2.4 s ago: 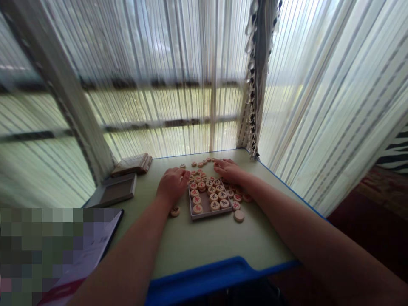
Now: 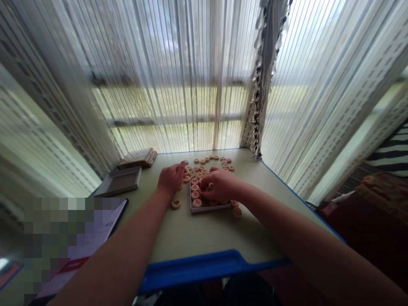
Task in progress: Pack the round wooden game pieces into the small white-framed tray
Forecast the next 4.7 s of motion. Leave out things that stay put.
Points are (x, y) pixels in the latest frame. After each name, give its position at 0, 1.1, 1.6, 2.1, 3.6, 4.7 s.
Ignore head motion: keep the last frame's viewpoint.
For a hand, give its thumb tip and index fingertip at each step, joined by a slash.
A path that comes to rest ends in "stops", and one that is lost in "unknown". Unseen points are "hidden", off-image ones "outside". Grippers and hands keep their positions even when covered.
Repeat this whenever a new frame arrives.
left hand: (185, 164)/(186, 174) (189, 166)/(187, 176) (190, 167)/(187, 177) (190, 167)/(187, 177) (191, 170)/(190, 176) (187, 172)/(193, 174)
right hand: (203, 194)/(203, 192) (204, 190)/(203, 191) (204, 188)/(202, 187) (204, 188)/(202, 185) (223, 168)/(217, 169) (220, 170)/(220, 167)

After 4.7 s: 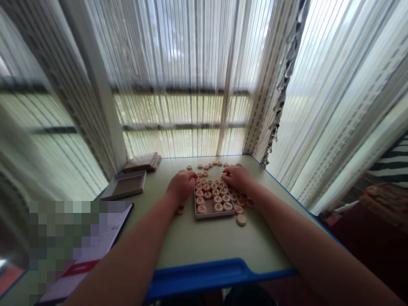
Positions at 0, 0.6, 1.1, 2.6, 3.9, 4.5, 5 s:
left hand: (192, 178)/(198, 180) (191, 175)/(196, 180) (192, 176)/(195, 181) (198, 178)/(197, 181) (203, 177)/(204, 183) stops
right hand: (224, 176)/(223, 173) (224, 177)/(222, 176) (223, 178)/(222, 177) (211, 195)/(209, 196) (220, 176)/(218, 177) (218, 181)/(217, 180) (218, 182)/(211, 183)

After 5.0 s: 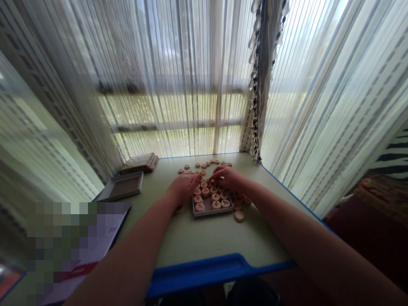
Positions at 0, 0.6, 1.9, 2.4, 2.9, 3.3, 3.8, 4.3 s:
round wooden piece with red character: hidden hidden hidden (219, 178) (220, 172) (208, 192) (207, 204) (208, 207)
right hand: (216, 181)/(209, 182) (222, 175)/(217, 176) (226, 176)/(215, 176) (219, 177)/(218, 176) (219, 176)/(216, 171) (210, 199)/(205, 197) (211, 208)/(206, 207) (212, 208)/(207, 209)

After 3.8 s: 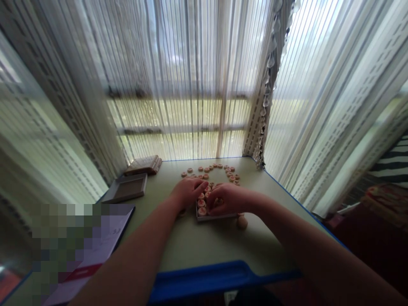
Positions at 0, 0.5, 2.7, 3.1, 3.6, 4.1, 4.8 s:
right hand: (214, 211)/(209, 210) (215, 211)/(211, 212) (213, 201)/(211, 204) (217, 184)/(214, 185) stops

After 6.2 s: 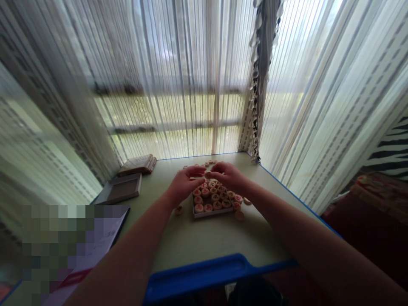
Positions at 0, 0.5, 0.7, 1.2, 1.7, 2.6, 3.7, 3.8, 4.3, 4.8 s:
round wooden piece with red character: (207, 174) (208, 175) (206, 174) (208, 176) (210, 179) (206, 200) (207, 200) (207, 201) hidden hidden
left hand: (207, 181)/(207, 170) (208, 181)/(208, 173) (207, 180)/(206, 172) (208, 180)/(209, 173) (202, 173)/(202, 169) (196, 167)/(198, 172) (197, 169)/(199, 177) (199, 171)/(200, 178) stops
right hand: (208, 175)/(210, 176) (210, 173)/(209, 175) (210, 177)/(208, 174) (209, 180)/(207, 176) (210, 183)/(211, 180) (208, 203)/(210, 201) stops

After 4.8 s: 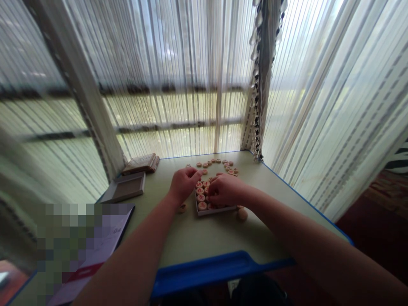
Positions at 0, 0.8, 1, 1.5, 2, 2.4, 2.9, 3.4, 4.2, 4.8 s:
left hand: (202, 172)/(201, 178) (203, 172)/(202, 179) (202, 173)/(201, 180) (195, 173)/(193, 172) (192, 173)/(193, 173) (189, 174)/(192, 173) (190, 176)/(193, 173) (191, 185)/(195, 173) (192, 183)/(194, 174) (194, 177)/(192, 174)
right hand: (211, 199)/(215, 200) (211, 193)/(211, 193) (213, 185)/(206, 178) (227, 171)/(228, 166) (235, 170)/(230, 165) (236, 171)/(231, 168) (236, 172)/(234, 170) (228, 175)/(235, 180) (229, 169)/(233, 173) (227, 168)/(228, 170)

